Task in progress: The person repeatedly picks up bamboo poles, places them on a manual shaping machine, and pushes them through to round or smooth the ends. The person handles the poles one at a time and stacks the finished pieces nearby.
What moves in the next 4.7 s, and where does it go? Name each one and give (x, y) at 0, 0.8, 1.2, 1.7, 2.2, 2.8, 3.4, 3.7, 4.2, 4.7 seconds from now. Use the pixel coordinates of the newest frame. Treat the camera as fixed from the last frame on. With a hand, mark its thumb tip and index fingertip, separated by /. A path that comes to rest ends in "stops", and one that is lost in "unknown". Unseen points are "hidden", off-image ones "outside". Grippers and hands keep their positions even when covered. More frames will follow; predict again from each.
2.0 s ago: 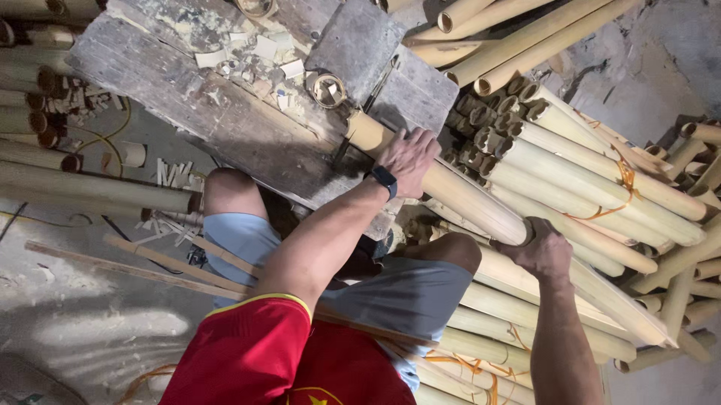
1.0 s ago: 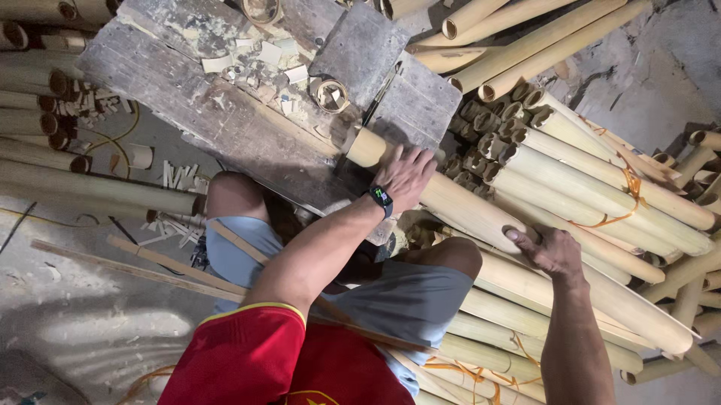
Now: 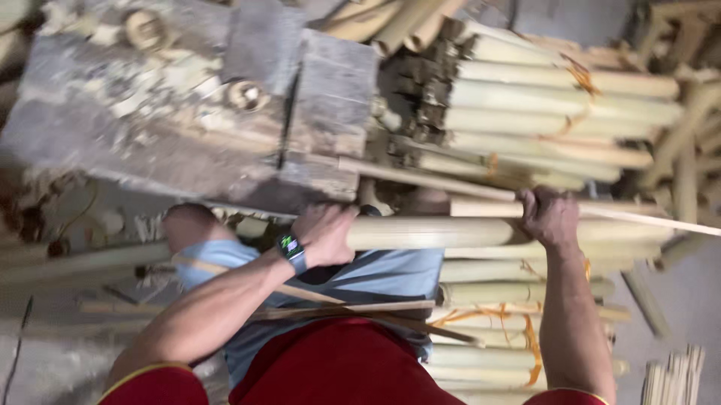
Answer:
thin bamboo measuring stick: (530, 201) (535, 362) (489, 341) (471, 276) (461, 255) (496, 264) (503, 259) (439, 242) (422, 229) (475, 201)
thick pale green bamboo pole: hidden (578, 273) (578, 273) (578, 273) (573, 274) (614, 290) (623, 333) (515, 302) (503, 294) (506, 244)
left hand: (342, 248)/(350, 214) (527, 101)/(519, 65) (389, 293)/(394, 272) (289, 358)/(290, 333) (304, 348)/(311, 328) (321, 302)/(317, 271) (375, 232)/(380, 208) (220, 228)/(237, 205) (207, 232)/(210, 221) (318, 192)/(308, 166)
right hand: (522, 188)/(525, 199) (548, 366)/(529, 368) (483, 335)/(476, 350) (460, 268)/(454, 282) (455, 239)/(446, 253) (484, 257)/(475, 260) (520, 301)/(519, 287) (461, 273)/(459, 252) (428, 267)/(435, 237) (464, 236)/(474, 202)

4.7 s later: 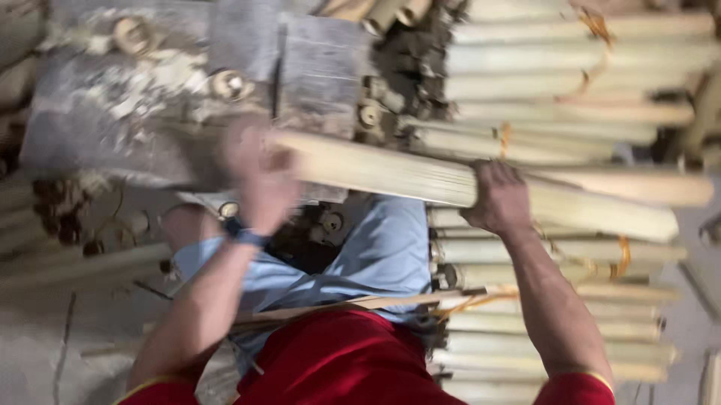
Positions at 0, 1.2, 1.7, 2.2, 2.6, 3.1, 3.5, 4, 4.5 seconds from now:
thin bamboo measuring stick: (473, 166) (465, 102) (485, 94) (481, 96) (481, 91) (481, 87) (479, 84) (465, 138) (440, 140)
thick pale green bamboo pole: (473, 188) (405, 104) (425, 101) (425, 93) (431, 91) (431, 91) (434, 92) (387, 150) (406, 169)
short bamboo offcut ring: hidden hidden hidden hidden hidden hidden hidden (252, 141) (209, 104)
left hand: (298, 164)/(281, 136) (337, 103)/(343, 61) (350, 126)/(357, 72) (349, 109)/(349, 63) (355, 97)/(350, 49) (348, 116)/(361, 64) (357, 120)/(350, 70) (239, 124)/(229, 117) unknown
right hand: (464, 206)/(472, 167) (453, 151)/(461, 105) (466, 149)/(483, 91) (467, 142)/(483, 85) (472, 141)/(481, 94) (468, 141)/(473, 93) (462, 139)/(472, 84) (461, 189)/(471, 139) (451, 200)/(458, 148)

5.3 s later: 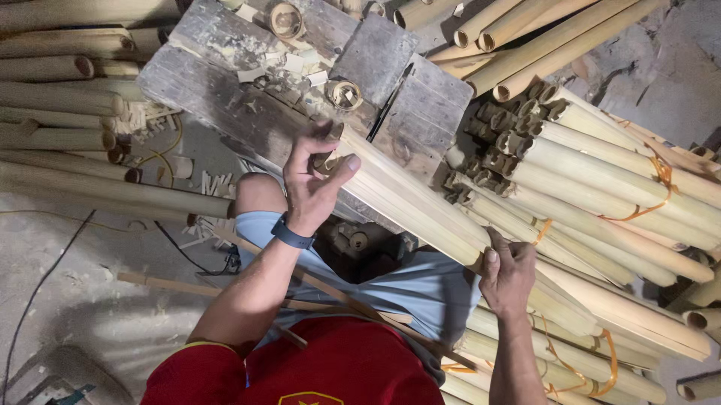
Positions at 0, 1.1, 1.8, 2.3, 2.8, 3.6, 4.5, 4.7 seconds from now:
thin bamboo measuring stick: (473, 228) hidden hidden (532, 230) (533, 222) (559, 218) (560, 206) (560, 207)
thick pale green bamboo pole: (462, 241) (636, 265) (464, 236) (517, 242) (518, 231) (544, 227) (539, 215) (539, 212)
left hand: (355, 163)/(337, 147) (450, 220)/(452, 160) (434, 180)/(421, 176) (431, 206)/(456, 171) (420, 186)/(458, 160) (449, 198)/(467, 152) (439, 165)/(461, 137) (436, 176)/(450, 144)
right hand: (491, 250)/(496, 231) (588, 295)/(603, 275) (459, 267)/(500, 234) (510, 263)/(532, 226) (514, 261)/(534, 216) (529, 251)/(555, 214) (536, 246)/(558, 207) (533, 242)/(560, 204)

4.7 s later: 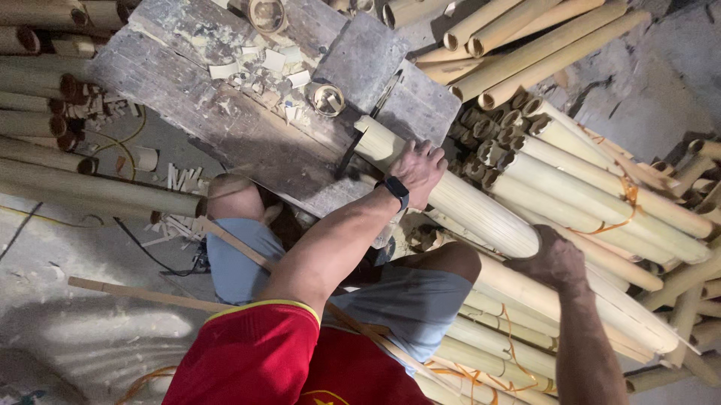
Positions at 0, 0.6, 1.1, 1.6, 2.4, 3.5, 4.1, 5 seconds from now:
thin bamboo measuring stick: (535, 230) (542, 235) (534, 231) (538, 227) (510, 248) (527, 300) (524, 240) (540, 248)
thick pale green bamboo pole: (516, 236) (522, 241) (516, 243) (516, 233) (484, 258) (501, 307) (503, 254) (525, 263)
left hand: (418, 194)/(434, 161) (422, 209)/(440, 154) (422, 186)/(450, 159) (417, 196)/(444, 156) (478, 238)/(487, 221) (446, 284)/(452, 266) (418, 202)/(459, 179) (407, 212)/(438, 176)
right hand: (508, 263)/(535, 225) (506, 263)/(538, 230) (505, 260)/(531, 236) (506, 246)/(530, 229) (492, 300)/(514, 274) (501, 338)/(539, 322) (489, 258)/(528, 237) (515, 278)/(549, 246)

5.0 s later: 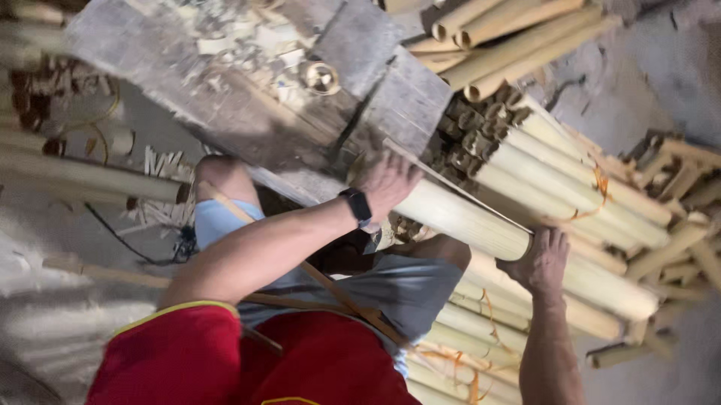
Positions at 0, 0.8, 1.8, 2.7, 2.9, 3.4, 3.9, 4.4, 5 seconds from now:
thin bamboo measuring stick: (520, 226) outside (471, 277) (442, 322) (439, 341) (410, 324) (445, 345) outside (455, 355)
green bamboo pole with yellowish end: hidden hidden hidden hidden hidden hidden hidden (484, 362) (510, 367)
pale green bamboo pole with jagged end: hidden hidden hidden hidden hidden hidden hidden (492, 396) (509, 395)
left hand: (395, 193)/(425, 156) (544, 259)/(556, 233) (299, 345)/(294, 323) (286, 339)/(291, 336) (279, 338)/(284, 338) (278, 344)/(279, 339) (281, 341)/(289, 332) (260, 328)/(268, 316) (401, 323)/(404, 314)
right hand: (497, 255)/(529, 224) (476, 402)/outside (465, 263)/(472, 278) (426, 311)/(438, 348) (434, 340)/(439, 365) (402, 315)/(420, 322) (415, 294)/(421, 295) (420, 365)/(433, 361) (447, 326)/(460, 342)

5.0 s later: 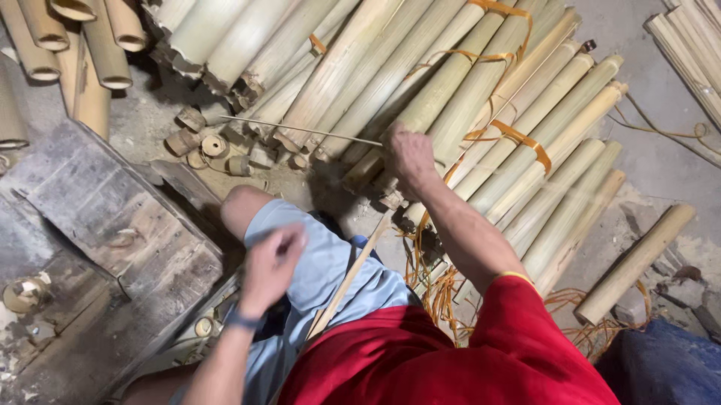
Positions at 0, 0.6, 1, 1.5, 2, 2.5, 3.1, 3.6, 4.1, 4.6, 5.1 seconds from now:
thin bamboo measuring stick: (411, 150) (446, 176) (454, 150) (460, 162) (492, 128) (352, 165) (340, 174) (330, 147) (167, 189) (176, 308) (177, 315)
green bamboo pole with yellowish end: (448, 81) (461, 69) (451, 80) (448, 84) (347, 171) (341, 180) (335, 188) (329, 169) (187, 207) (152, 349) (159, 357)
pale green bamboo pole with jagged end: (473, 101) (487, 86) (480, 99) (484, 101) (471, 103) stops
left hand: (306, 234)/(305, 223) (420, 137)/(426, 139) (411, 163)/(400, 156) (391, 170)/(388, 170) (235, 270)/(237, 243) (229, 280)/(212, 265) (216, 285)/(207, 277) (167, 298)/(121, 294) (129, 247)/(137, 230) outside outside
right hand: (374, 148)/(399, 137) (406, 164)/(430, 137) (426, 152)/(430, 161) (428, 159)/(431, 172) (463, 150)/(476, 154) (353, 184)/(342, 159) (348, 186)/(338, 167) (345, 178)/(325, 149) (217, 222)/(166, 187) (201, 298)/(185, 271) (198, 323)/(175, 295)

